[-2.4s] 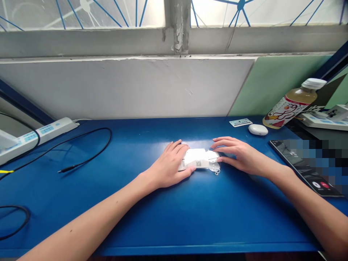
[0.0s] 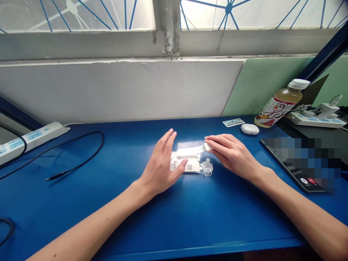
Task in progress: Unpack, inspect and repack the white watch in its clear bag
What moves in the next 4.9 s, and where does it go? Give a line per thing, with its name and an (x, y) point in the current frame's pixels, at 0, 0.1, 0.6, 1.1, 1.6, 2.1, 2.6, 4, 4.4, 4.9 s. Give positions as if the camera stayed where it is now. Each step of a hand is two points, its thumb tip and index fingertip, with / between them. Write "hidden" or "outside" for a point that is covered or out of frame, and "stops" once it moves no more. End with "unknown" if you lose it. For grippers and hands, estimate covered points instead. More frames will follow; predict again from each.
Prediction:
white wristwatch: (204, 148) (204, 150) (207, 171) (219, 161) (189, 132) (190, 146) (189, 142) (189, 144) (188, 141) (190, 145)
left hand: (184, 160)/(179, 135) (188, 165)/(190, 144) (191, 166)/(197, 163) (203, 174)/(204, 185) (200, 144)/(202, 162) (198, 153)/(211, 163) (196, 150)/(205, 160) (195, 152)/(205, 157) (193, 150)/(200, 156) (197, 154)/(206, 161)
right hand: (212, 151)/(202, 144) (210, 153)/(198, 147) (209, 174)/(205, 170) (217, 163)/(213, 163) (185, 107)/(174, 113) (187, 121)/(174, 132) (186, 121)/(172, 123) (190, 119)/(170, 124) (190, 122)/(173, 123) (183, 126)/(172, 129)

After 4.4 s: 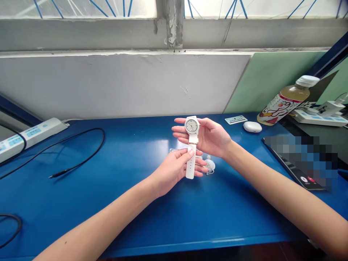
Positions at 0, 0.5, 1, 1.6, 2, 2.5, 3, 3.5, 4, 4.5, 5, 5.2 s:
white wristwatch: (192, 140) (194, 144) (195, 143) (193, 139) (189, 142) (193, 139) (199, 153) (207, 154) (212, 154) (206, 155) (201, 155) hidden
clear bag with white card and round tag: (184, 157) (184, 157) (184, 157) (184, 157) (184, 157) (184, 157) (184, 157) (192, 164) (191, 159) stops
left hand: (197, 149)/(203, 155) (202, 153)/(210, 160) (204, 157)/(208, 158) (196, 147)/(201, 144) (204, 153)/(207, 156) (197, 150)/(199, 150) (193, 158)/(198, 149) (202, 173)/(201, 158) (198, 170)/(197, 153) (195, 168)/(194, 151) stops
right hand: (194, 120)/(177, 121) (188, 124)/(176, 128) (195, 116)/(178, 122) (185, 127)/(189, 129) (190, 137)/(177, 131) (193, 123)/(185, 121) (211, 160)/(202, 151) (216, 152)/(211, 151) (219, 152)/(216, 152) (211, 153)/(207, 150) (207, 159)/(200, 149) (205, 159)/(199, 147)

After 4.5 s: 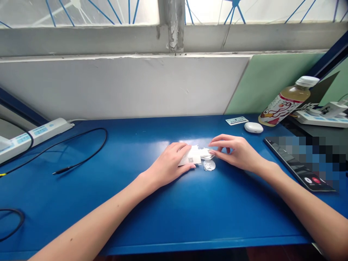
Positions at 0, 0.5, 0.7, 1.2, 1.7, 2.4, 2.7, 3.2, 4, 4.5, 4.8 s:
white wristwatch: (206, 154) (201, 154) hidden hidden hidden hidden hidden (205, 153) (203, 157) stops
clear bag with white card and round tag: (190, 156) (190, 157) (190, 156) (192, 157) (191, 157) (192, 157) (191, 156) (202, 158) (202, 162) stops
left hand: (195, 167)/(194, 150) (194, 166)/(193, 150) (194, 166)/(194, 150) (194, 166)/(193, 148) (194, 166)/(192, 148) (193, 165)/(193, 149) (194, 166)/(194, 142) (198, 156)/(212, 150) (183, 152)/(186, 153) (185, 155)/(188, 158) (196, 170)/(193, 143)
right hand: (211, 152)/(207, 149) (207, 158)/(200, 148) (205, 158)/(199, 146) (216, 147)/(208, 141) (204, 163)/(196, 157) (204, 168)/(191, 161) (209, 154)/(196, 148) (216, 145)/(213, 147) (210, 145)/(208, 148) (208, 172)/(200, 147) (206, 172)/(200, 142)

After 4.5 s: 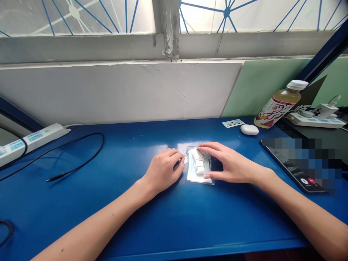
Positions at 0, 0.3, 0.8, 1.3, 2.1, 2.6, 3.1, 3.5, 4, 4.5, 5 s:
clear bag with white card and round tag: (200, 166) (199, 166) (199, 161) (199, 161) (197, 161) (197, 164) (196, 165) (198, 163) (198, 163) (196, 161) (193, 162)
left hand: (183, 159)/(185, 161) (193, 174)/(190, 147) (183, 159)/(187, 152) (183, 161)/(185, 153) (183, 158)/(186, 146) (194, 181)/(194, 148) (191, 167)/(191, 148) (183, 161)/(189, 146) (182, 161)/(190, 143) (180, 161)/(183, 136) (191, 177)/(190, 148)
right hand: (205, 176)/(197, 150) (204, 176)/(197, 145) (203, 171)/(201, 144) (203, 172)/(199, 145) (207, 175)/(200, 142) (208, 179)/(199, 145) (208, 181)/(199, 146) (209, 178)/(201, 145) (208, 177)/(201, 145) (206, 177)/(201, 144) (206, 167)/(200, 149)

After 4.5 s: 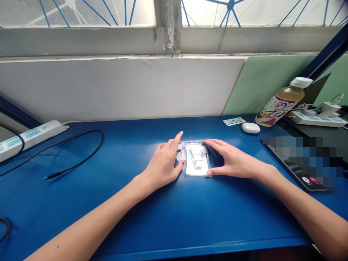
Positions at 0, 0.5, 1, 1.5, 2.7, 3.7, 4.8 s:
clear bag with white card and round tag: (197, 159) (193, 160) (194, 158) (199, 168) (193, 159) (194, 159) (190, 159)
left hand: (181, 159)/(183, 134) (192, 175)/(191, 146) (189, 169)/(187, 151) (189, 156)/(191, 144) (189, 170)/(192, 152) (188, 170)/(190, 152) (192, 169)/(188, 152)
right hand: (207, 175)/(202, 142) (207, 166)/(201, 147) (210, 175)/(200, 148) (209, 156)/(211, 163) (202, 166)/(198, 148) (210, 152)/(197, 146) (204, 163)/(201, 159)

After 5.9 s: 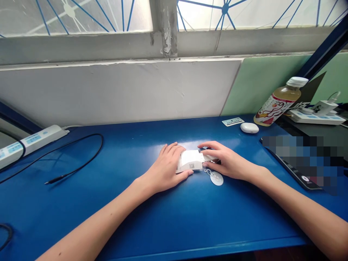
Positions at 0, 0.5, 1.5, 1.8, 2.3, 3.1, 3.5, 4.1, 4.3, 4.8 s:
white wristwatch: (209, 157) (211, 147) (201, 146) (191, 142) (189, 148) (189, 148) (190, 148) (194, 150) (191, 147) (200, 137)
clear bag with white card and round tag: (190, 161) (189, 157) (176, 156) stops
left hand: (191, 172)/(189, 155) (191, 168)/(189, 154) (192, 158)/(197, 159) (198, 152)/(209, 163) (196, 157)/(208, 165) (195, 157)/(204, 165) (198, 157)/(202, 167) (197, 153)/(205, 166) (198, 152)/(203, 166) (194, 150)/(210, 165)
right hand: (205, 165)/(200, 159) (217, 148)/(207, 144) (194, 150)/(195, 138) (189, 115)/(180, 129) (190, 126)/(170, 132) (194, 128)/(174, 133) (193, 128)/(177, 131) (190, 131)/(178, 131) (187, 139)/(175, 131) (199, 120)/(188, 118)

